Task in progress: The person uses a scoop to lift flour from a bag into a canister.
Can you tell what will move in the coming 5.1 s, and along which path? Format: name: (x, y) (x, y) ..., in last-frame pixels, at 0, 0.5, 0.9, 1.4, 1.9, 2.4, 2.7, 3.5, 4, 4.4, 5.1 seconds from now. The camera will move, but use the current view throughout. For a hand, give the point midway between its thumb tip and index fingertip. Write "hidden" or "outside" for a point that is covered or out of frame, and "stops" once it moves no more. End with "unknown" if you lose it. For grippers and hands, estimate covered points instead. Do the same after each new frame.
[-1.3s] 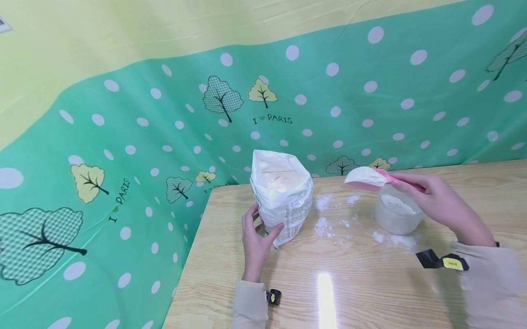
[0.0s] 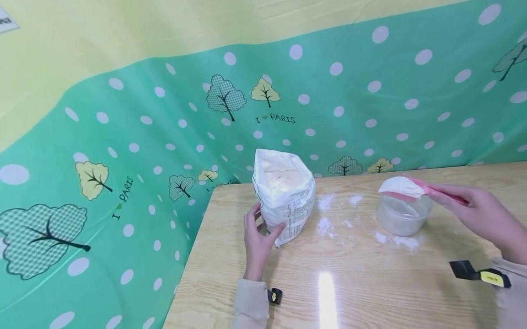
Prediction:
pink plastic scoop: (414, 189) (421, 194) (424, 196) (425, 198) (426, 199) (426, 200) (427, 199) (425, 199) (424, 199) (426, 198) (425, 195)
right hand: (431, 191) (442, 195) (443, 196) (441, 196) (441, 197) (442, 198) (439, 201) (439, 200) (439, 202) (439, 203) (435, 199)

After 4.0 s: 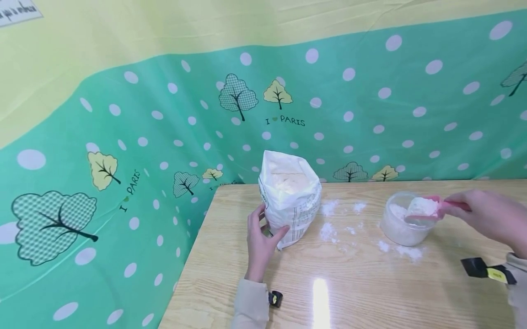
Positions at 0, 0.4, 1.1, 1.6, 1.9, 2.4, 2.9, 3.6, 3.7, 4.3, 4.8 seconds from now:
pink plastic scoop: (431, 208) (433, 207) (432, 204) (430, 202) (430, 201) (431, 198) (430, 186) (401, 180) (395, 180) (366, 176) (346, 169)

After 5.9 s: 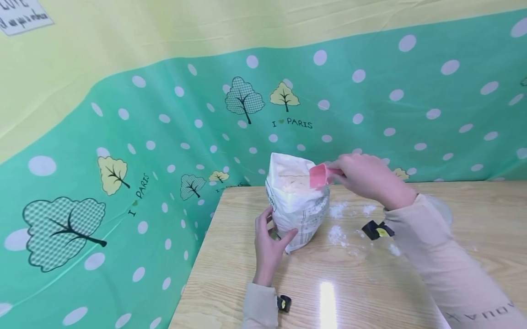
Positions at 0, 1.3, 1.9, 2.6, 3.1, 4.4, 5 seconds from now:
pink plastic scoop: (322, 175) hidden hidden hidden hidden (308, 181) (309, 182)
right hand: (326, 177) (316, 180) (316, 176) (318, 177) (317, 179) (319, 179) (314, 185)

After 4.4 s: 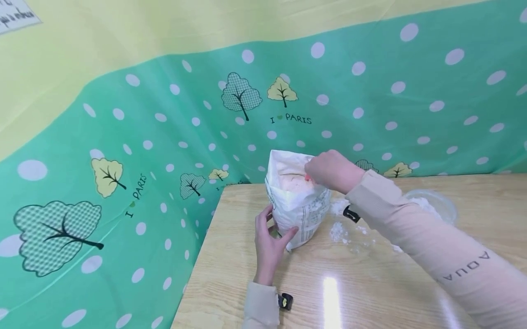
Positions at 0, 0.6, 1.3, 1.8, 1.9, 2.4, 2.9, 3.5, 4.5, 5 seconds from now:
pink plastic scoop: (307, 178) (308, 179) (306, 179) (306, 178) (305, 179) (304, 180) (305, 181) (307, 179) (315, 177) (323, 175)
right hand: (319, 176) (313, 183) (310, 187) (309, 187) (308, 186) (307, 182) (310, 178) (313, 175) (324, 173) (333, 174)

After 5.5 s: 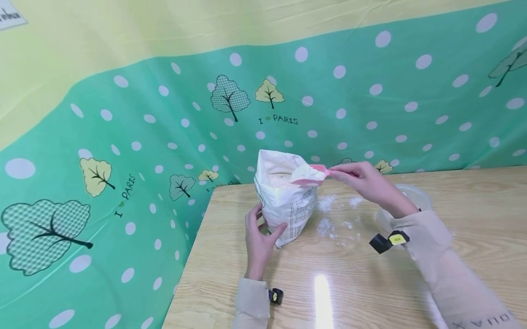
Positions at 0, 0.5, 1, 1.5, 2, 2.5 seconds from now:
pink plastic scoop: (318, 175) (331, 177) (348, 178) (372, 177) (394, 181) (416, 188)
right hand: (327, 174) (342, 178) (363, 179) (389, 179) (413, 183) (437, 189)

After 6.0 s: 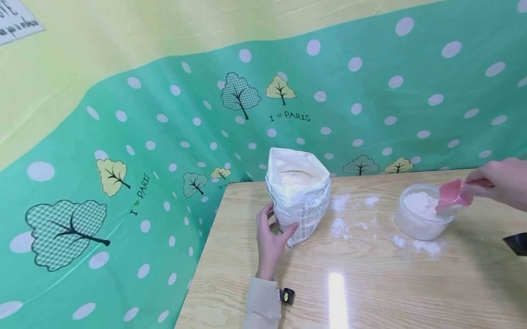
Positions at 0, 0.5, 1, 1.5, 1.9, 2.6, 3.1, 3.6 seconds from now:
pink plastic scoop: hidden hidden (455, 184) (436, 170) (410, 163) (364, 161) (344, 164) (328, 167)

